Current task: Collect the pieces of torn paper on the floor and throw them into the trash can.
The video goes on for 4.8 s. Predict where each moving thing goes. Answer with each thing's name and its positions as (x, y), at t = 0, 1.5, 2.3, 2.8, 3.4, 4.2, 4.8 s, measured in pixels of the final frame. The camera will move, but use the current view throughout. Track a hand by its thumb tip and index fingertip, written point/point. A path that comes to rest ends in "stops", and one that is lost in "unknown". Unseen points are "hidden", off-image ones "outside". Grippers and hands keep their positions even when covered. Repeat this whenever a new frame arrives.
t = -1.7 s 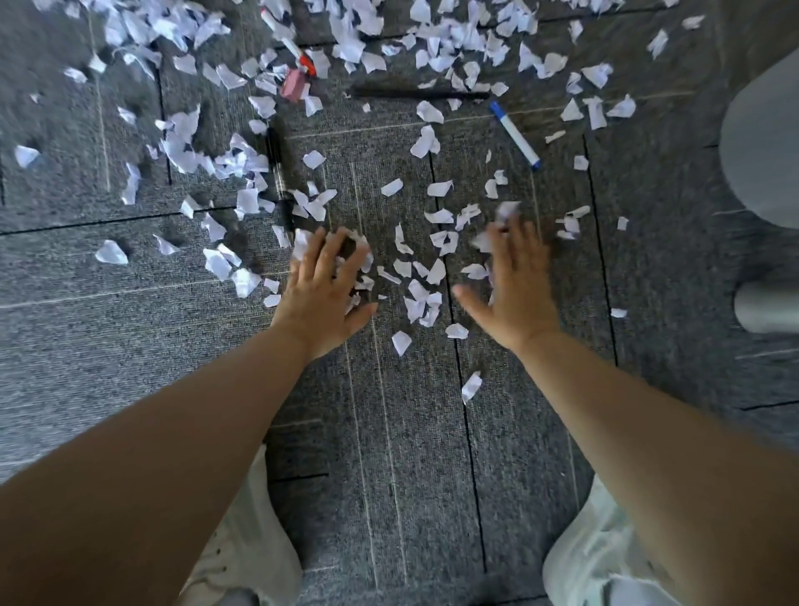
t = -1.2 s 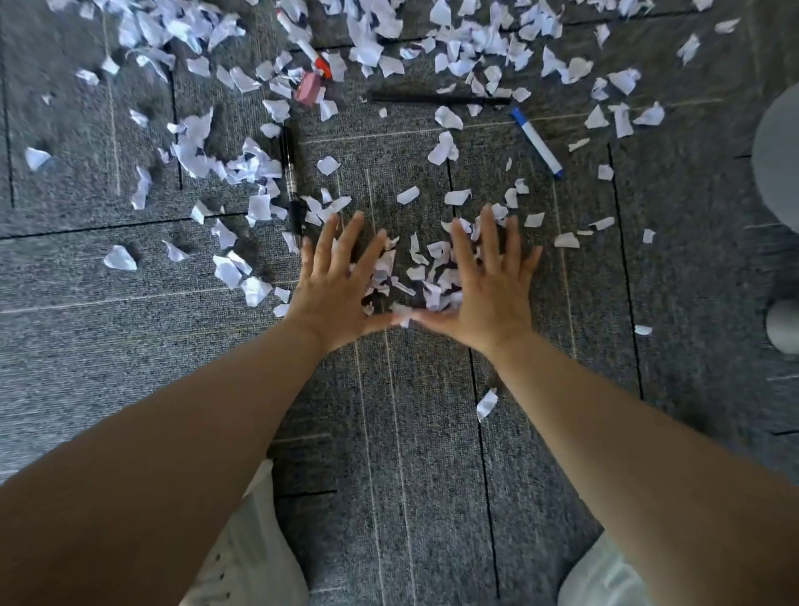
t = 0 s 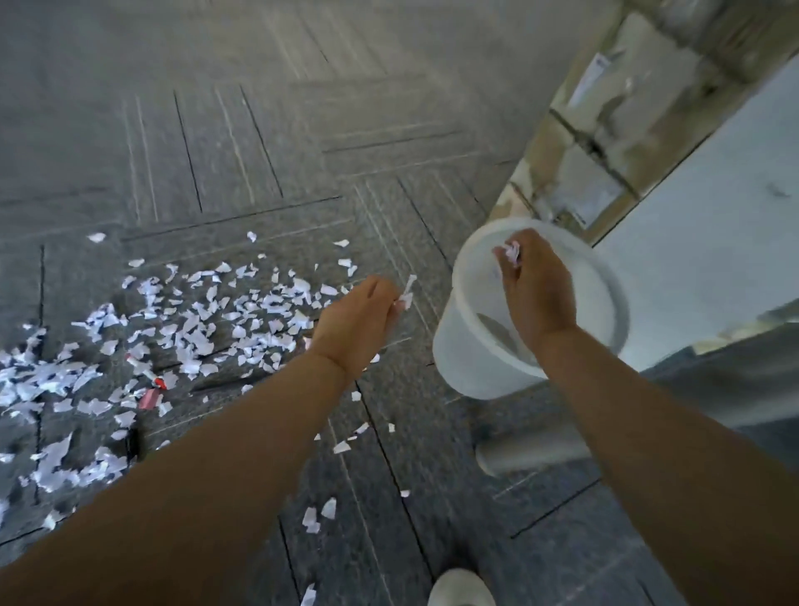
handful of torn paper: hidden hidden (243, 489) (243, 489) (254, 475) (258, 488) (267, 491)
handful of torn paper: hidden hidden hidden hidden (347, 370) (330, 469) (321, 494)
left hand: (397, 297)/(385, 299) (315, 475)/(309, 428) (308, 565)/(296, 556) (329, 502)/(322, 460) (276, 481)/(254, 431) (262, 502)/(261, 468) (263, 520)/(266, 492)
right hand: (499, 247)/(505, 258) (368, 461)/(371, 423) (355, 536)/(351, 492) (359, 443)/(379, 404) (340, 406)/(352, 367) (334, 470)/(337, 455) (318, 502)/(326, 476)

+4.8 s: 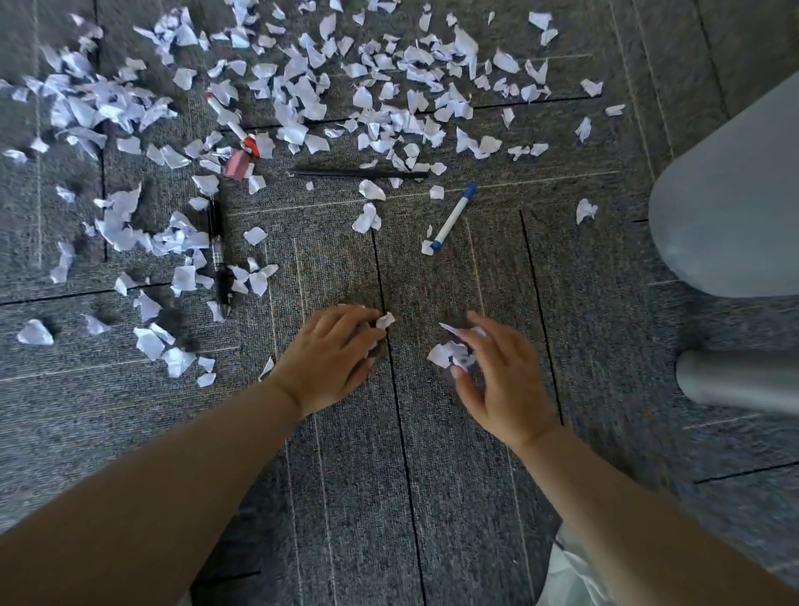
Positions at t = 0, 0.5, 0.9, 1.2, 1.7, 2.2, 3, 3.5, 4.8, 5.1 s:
handful of torn paper: (378, 327) (381, 342) (386, 342) (389, 315) outside outside hidden hidden hidden hidden
handful of torn paper: (454, 352) (437, 354) (436, 357) (482, 330) outside hidden hidden hidden hidden hidden
left hand: (373, 360)/(377, 327) (391, 339)/(383, 324) (390, 340)/(374, 339) (394, 311)/(383, 310) outside outside outside (482, 314)/(478, 263) (512, 374)/(496, 367) (491, 260)/(476, 259)
right hand: (451, 361)/(461, 331) (407, 354)/(434, 321) (418, 357)/(440, 351) (461, 329)/(486, 337) outside outside outside (569, 280)/(561, 237) (576, 302)/(577, 274) (561, 259)/(586, 228)

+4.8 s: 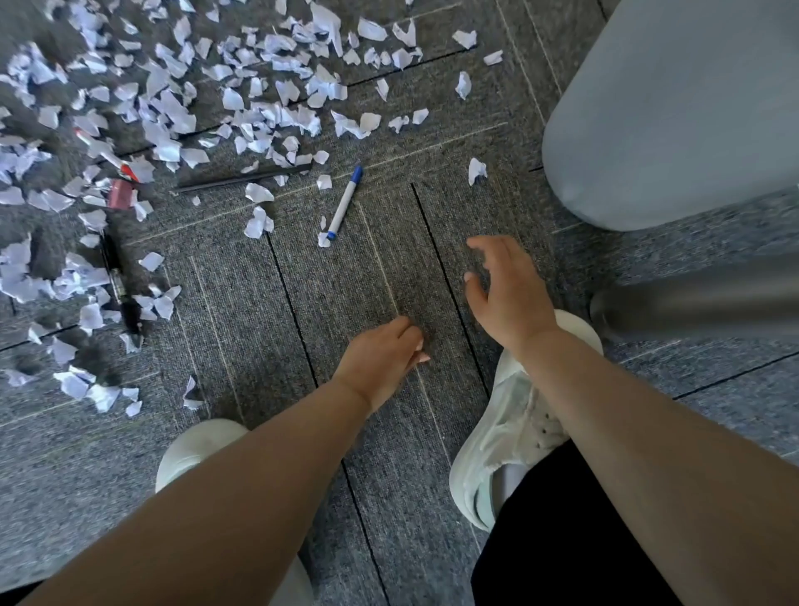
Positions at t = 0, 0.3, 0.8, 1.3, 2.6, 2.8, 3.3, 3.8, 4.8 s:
handful of torn paper: (268, 125) (268, 125) (268, 125) (300, 110) outside outside outside hidden hidden
handful of torn paper: (477, 171) (477, 171) (428, 127) (402, 97) outside outside outside hidden hidden
left hand: (427, 350)/(414, 345) (383, 243)/(370, 244) (320, 147)/(322, 145) (334, 123)/(284, 44) outside outside outside outside (333, 140)/(314, 79)
right hand: (469, 269)/(467, 241) (455, 228)/(477, 192) (423, 127)/(427, 122) (357, 130)/(402, 31) outside unknown

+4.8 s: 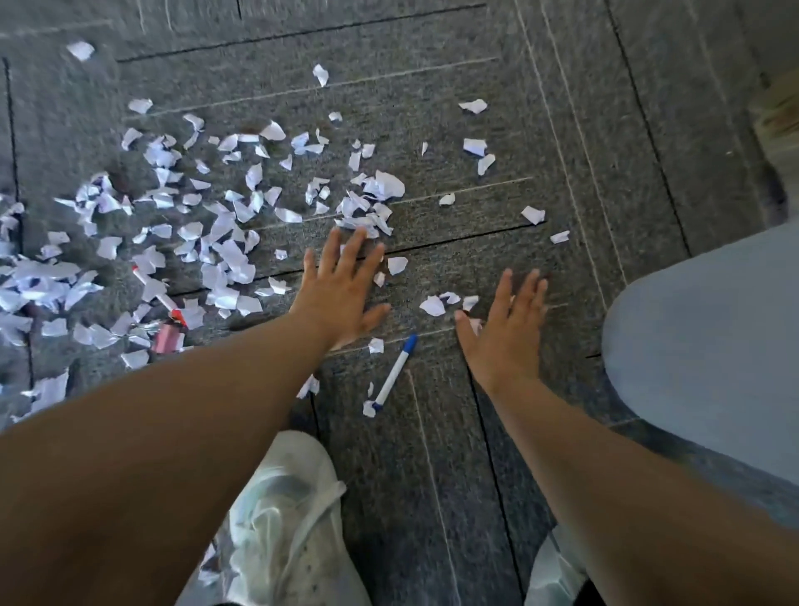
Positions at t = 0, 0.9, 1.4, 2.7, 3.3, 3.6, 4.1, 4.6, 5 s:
handful of torn paper: (368, 206) (368, 200) (352, 207) (318, 236) (295, 256) (317, 239) (342, 253) (588, 99) outside
handful of torn paper: (449, 304) (449, 304) (449, 304) (395, 260) (397, 254) (367, 248) (395, 265) (745, 169) outside
left hand: (391, 301)/(379, 237) (377, 238)/(370, 184) (344, 198)/(323, 144) (314, 275)/(309, 245) (323, 292)/(282, 208) (337, 266)/(321, 201) (319, 255)/(335, 241) (600, 90)/(562, 92) outside
right hand: (457, 310)/(513, 267) (406, 230)/(424, 185) (397, 195)/(403, 161) (398, 250)/(401, 215) (379, 292)/(422, 213) (346, 271)/(358, 199) (378, 270)/(391, 260) outside outside

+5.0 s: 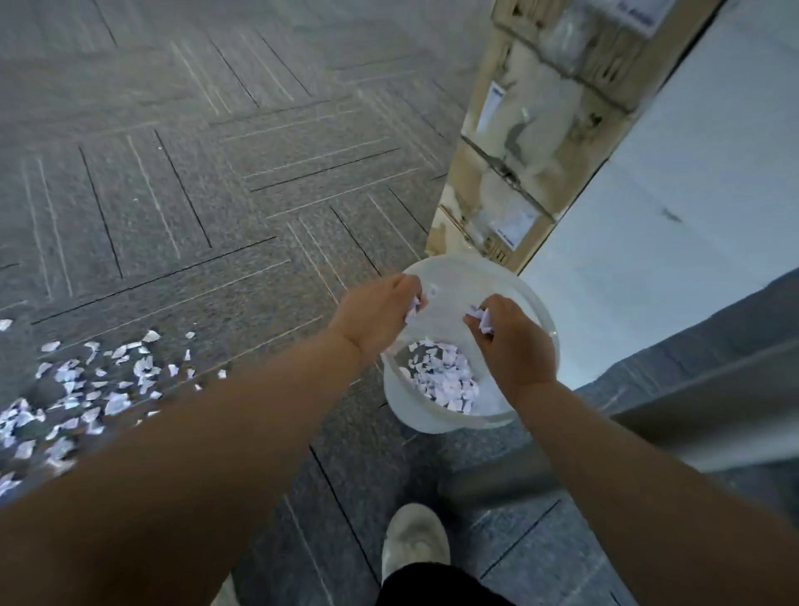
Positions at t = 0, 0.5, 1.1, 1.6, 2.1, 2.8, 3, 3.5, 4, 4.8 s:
handful of torn paper: (415, 304) (447, 374) hidden hidden hidden hidden hidden hidden hidden hidden
handful of torn paper: (481, 317) (466, 390) hidden hidden hidden hidden hidden hidden hidden hidden
handful of torn paper: hidden hidden hidden hidden outside outside outside outside (3, 553) (18, 574)
white marker with red cap: (68, 468) (68, 468) (68, 468) (68, 468) (68, 468) (68, 468) (68, 468) (68, 468) (61, 470) (46, 467)
pink binder clip: (76, 500) (76, 500) (76, 500) (76, 500) (76, 500) (76, 500) (76, 500) (76, 500) (69, 481) (72, 487)
left hand: (409, 303)/(413, 296) (459, 356)/(463, 307) (407, 378)/(401, 312) outside outside outside outside outside/(24, 587) (32, 556)/(26, 516) (43, 560)/(48, 540)
right hand: (467, 316)/(481, 321) (492, 346)/(517, 301) (455, 376)/(470, 321) outside/(304, 566) outside outside/(90, 563) (77, 598)/(82, 529) outside/(88, 544) (64, 534)/(65, 477) (73, 563)/(86, 545)

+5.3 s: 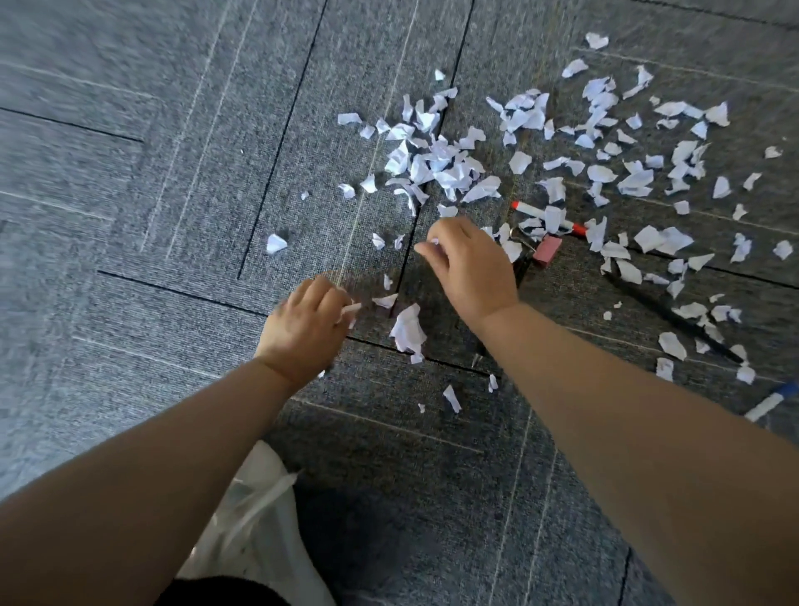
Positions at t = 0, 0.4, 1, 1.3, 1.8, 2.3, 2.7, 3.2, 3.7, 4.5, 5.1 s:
handful of torn paper: (347, 310) (315, 319) (325, 288) (358, 282) (491, 211) outside hidden hidden outside hidden hidden
handful of torn paper: (443, 169) (456, 187) (385, 276) (394, 289) (568, 231) outside hidden outside hidden hidden hidden
left hand: (353, 309)/(340, 311) (367, 370)/(355, 307) (359, 309)/(338, 227) (360, 288)/(365, 255) (465, 220)/(455, 212) outside unknown
right hand: (419, 242)/(438, 248) (428, 216)/(466, 153) (361, 348)/(374, 268) (388, 309)/(399, 285) (567, 227)/(577, 202) outside unknown

